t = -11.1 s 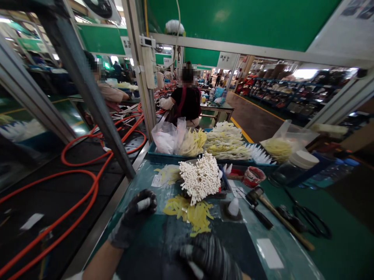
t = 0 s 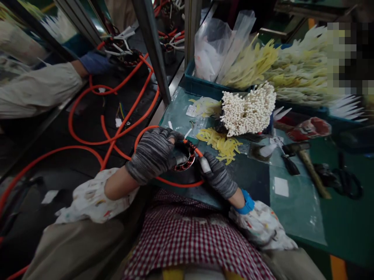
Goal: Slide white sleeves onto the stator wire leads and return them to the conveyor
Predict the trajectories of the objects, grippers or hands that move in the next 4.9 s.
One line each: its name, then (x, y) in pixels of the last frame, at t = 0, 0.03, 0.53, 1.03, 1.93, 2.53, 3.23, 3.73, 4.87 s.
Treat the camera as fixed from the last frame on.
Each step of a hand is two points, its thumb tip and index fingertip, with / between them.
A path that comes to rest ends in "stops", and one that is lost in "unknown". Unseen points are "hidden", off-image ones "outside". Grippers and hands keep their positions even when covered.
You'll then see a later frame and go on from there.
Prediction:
left hand: (186, 152)/(182, 136) (185, 151)/(182, 136) (187, 142)/(191, 136) (189, 166)/(191, 167) (195, 129)/(195, 129) (202, 124)/(202, 121) (174, 152)/(177, 147) (176, 169)/(180, 167) (187, 180)/(186, 144)

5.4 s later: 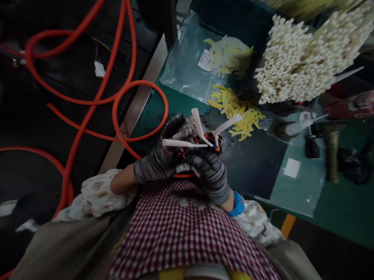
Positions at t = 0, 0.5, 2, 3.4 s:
left hand: (191, 162)/(198, 131) (192, 164)/(200, 136) (199, 164)/(200, 134) (199, 156)/(195, 121)
right hand: (190, 161)/(182, 153) (192, 160)/(182, 154) (201, 156)/(215, 131) unknown

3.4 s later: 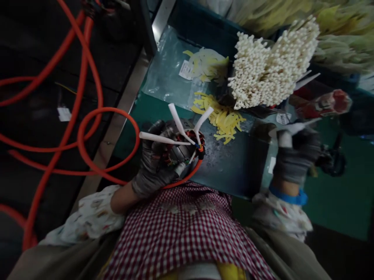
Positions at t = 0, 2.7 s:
motor stator with orange cable and white-sleeved leads: (183, 145) (175, 128)
left hand: (184, 162)/(173, 130) (167, 135)/(164, 125)

